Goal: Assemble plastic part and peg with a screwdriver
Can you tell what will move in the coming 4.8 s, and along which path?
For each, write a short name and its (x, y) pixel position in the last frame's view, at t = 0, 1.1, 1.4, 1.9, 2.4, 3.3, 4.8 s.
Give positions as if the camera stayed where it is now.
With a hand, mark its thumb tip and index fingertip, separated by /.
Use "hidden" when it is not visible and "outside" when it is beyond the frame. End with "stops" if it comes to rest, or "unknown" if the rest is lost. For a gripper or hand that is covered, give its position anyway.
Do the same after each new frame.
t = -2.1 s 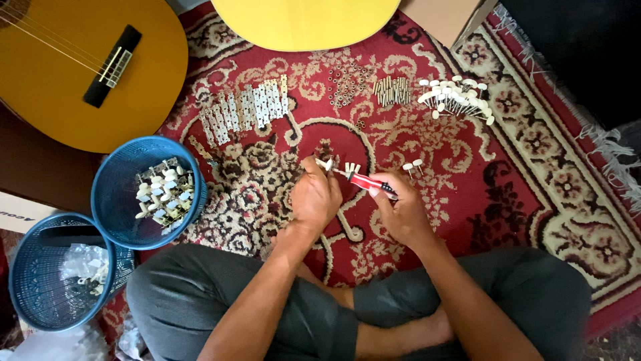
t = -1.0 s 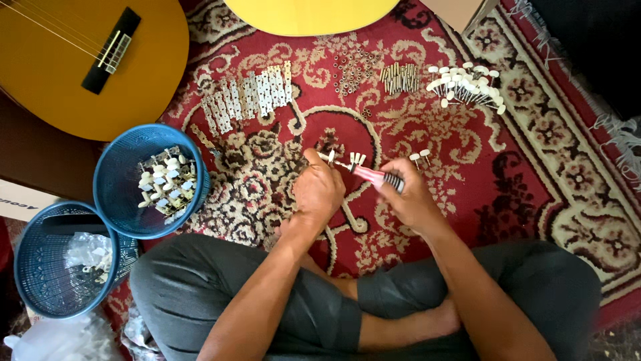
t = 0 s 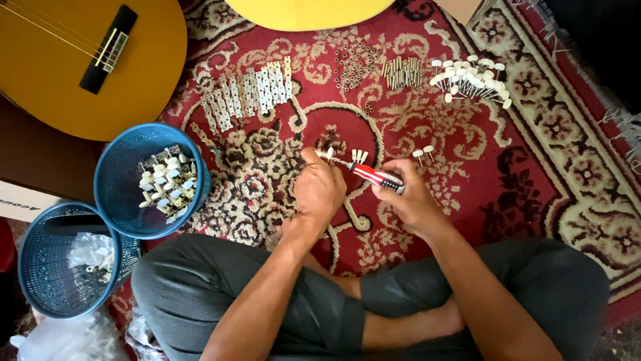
red, white and blue flag-pattern screwdriver: (373, 174) (374, 174) (375, 176) (378, 175) (379, 173) (378, 180) (361, 207)
three-peg guitar tuner assembly: (327, 156) (330, 158) (332, 160) (330, 160) (333, 161) (336, 165) (325, 187)
left hand: (335, 168)/(317, 158) (337, 169)/(320, 163) (336, 172)/(320, 164) (335, 170)/(320, 162) (340, 172)/(325, 165) (343, 177)/(328, 170) (327, 199)/(312, 189)
right hand: (379, 185)/(387, 171) (384, 175)/(386, 173) (394, 170)/(386, 177) (383, 184)/(392, 169) (392, 170)/(390, 176) (394, 180)/(384, 184) (363, 214)/(364, 210)

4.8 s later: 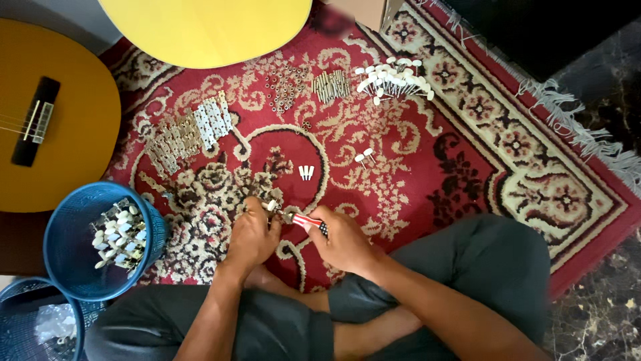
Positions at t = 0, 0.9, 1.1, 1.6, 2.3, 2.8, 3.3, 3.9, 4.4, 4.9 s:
red, white and blue flag-pattern screwdriver: (306, 222) (308, 220) (308, 218) (310, 222) (310, 223) (310, 223) (305, 210) (320, 221) (306, 230) (287, 241)
three-peg guitar tuner assembly: (274, 209) (278, 208) (278, 206) (279, 210) (280, 210) (280, 210) (267, 194) (271, 191) (288, 194) (292, 190)
left hand: (278, 219)/(262, 213) (280, 219)/(267, 208) (280, 213)/(265, 204) (278, 218)/(268, 204) (279, 216)/(267, 202) (280, 219)/(268, 204) (285, 201)/(269, 188) (269, 173)/(280, 177) (284, 184)/(300, 180) (276, 183)/(283, 178)
right hand: (308, 228)/(310, 224) (311, 225)/(311, 224) (315, 221)/(311, 224) (311, 227)/(315, 225) (312, 227)/(315, 225) (311, 227)/(315, 224) (311, 215)/(308, 218) (331, 228)/(325, 217) (301, 207)/(306, 202) (308, 203)/(309, 204)

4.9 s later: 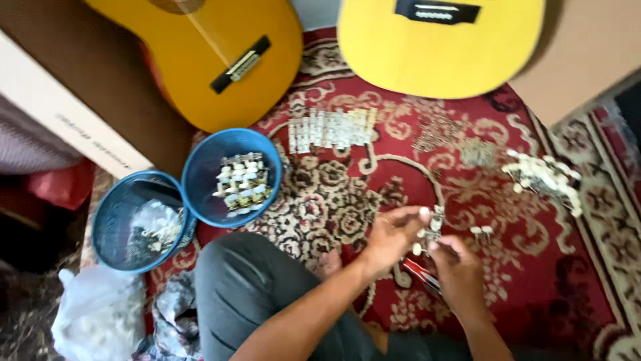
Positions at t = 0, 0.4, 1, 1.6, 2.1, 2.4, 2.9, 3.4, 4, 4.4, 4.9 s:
three-peg guitar tuner assembly: (434, 230) (439, 216) (450, 175) (450, 156) (419, 155) (364, 143) (294, 175) (289, 159) (299, 165) stops
left hand: (428, 215)/(430, 213) (416, 201)/(416, 201) (395, 153)/(398, 162) (381, 150)/(385, 155) (349, 159)/(357, 163) (300, 151)/(296, 145) (254, 150)/(242, 148) (254, 137)/(248, 130) (275, 110)/(276, 112) (182, 156)/(204, 151) (179, 198)/(177, 177)
right hand: (433, 247)/(430, 248) (429, 245)/(433, 233) (421, 196)/(425, 190) (420, 178)/(422, 158) (413, 177)/(415, 160) (372, 146)/(363, 137) (284, 180)/(296, 167) (267, 163)/(282, 169) (246, 171)/(247, 171) (193, 200)/(181, 199) (178, 233)/(177, 236)

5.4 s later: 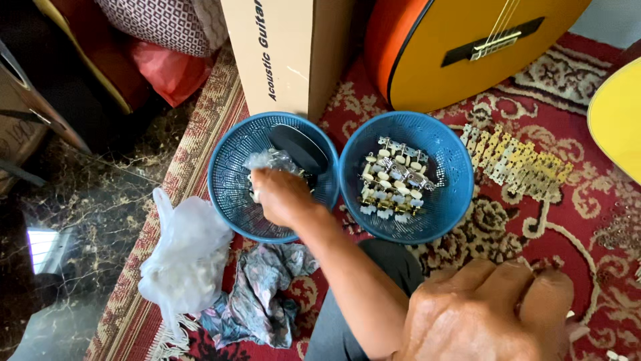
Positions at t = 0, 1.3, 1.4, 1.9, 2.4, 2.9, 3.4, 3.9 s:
tuning peg with white knob: (256, 195) outside outside outside outside outside outside outside
metal tuner plate: (561, 180) (561, 180) (561, 180) (532, 168) (528, 152) (625, 196) (572, 304) (575, 320)
left hand: (561, 295)/(538, 271) (572, 266)/(566, 265) (570, 243)/(565, 241) (543, 173)/(542, 169) (546, 158)/(544, 154) outside (607, 339)/(616, 336) (600, 339)/(609, 354)
right hand: (261, 196)/(259, 192) outside outside outside outside outside outside outside

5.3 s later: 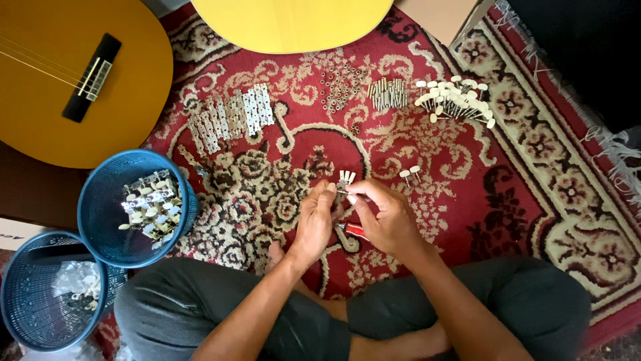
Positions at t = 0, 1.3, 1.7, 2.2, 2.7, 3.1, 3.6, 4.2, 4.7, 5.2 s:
tuning peg with white knob: (346, 194) (363, 180) (361, 182) (362, 186) (366, 188) (363, 189) stops
metal tuner plate: (338, 197) (307, 154) (277, 112) (281, 110) (281, 123) stops
left hand: (331, 185)/(338, 205) (316, 163)/(318, 170) (282, 118)/(279, 118) (282, 115)/(277, 118) (255, 141)/(247, 130) (255, 138)/(245, 133) (253, 134)/(246, 134) (251, 131)/(248, 134) (254, 135)/(247, 133) (255, 142)/(242, 127)
right hand: (352, 195)/(344, 192) (368, 183)/(366, 174) (363, 185)/(360, 184) (366, 187)/(363, 185) (369, 192)/(367, 188) (367, 191)/(365, 188) stops

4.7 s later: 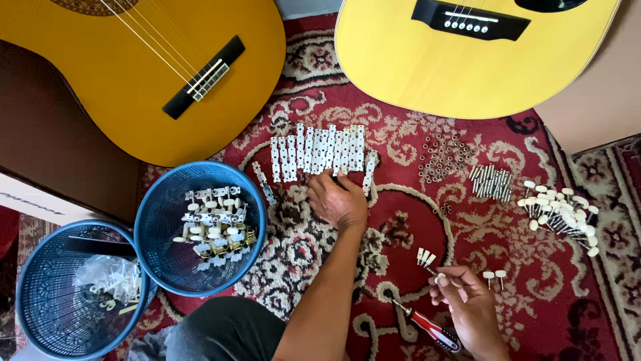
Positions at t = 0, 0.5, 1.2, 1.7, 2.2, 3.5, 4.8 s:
tuning peg with white knob: (438, 276) (437, 275) (434, 275) (434, 275) (434, 276) (436, 275) (522, 305)
metal tuner plate: (330, 147) (330, 147) (330, 147) (330, 147) (330, 147) (320, 172) (433, 263)
left hand: (339, 177)/(332, 173) (336, 183)/(329, 165) (333, 179)/(323, 168) (332, 178)/(321, 169) (335, 181)/(329, 174) (325, 195)/(311, 192) (483, 341)/(475, 293)
right hand: (441, 281)/(437, 274) (442, 280)/(439, 274) (440, 282)/(436, 274) (440, 281)/(436, 274) (438, 281)/(433, 274) (440, 281)/(436, 274) (523, 309)/(519, 289)

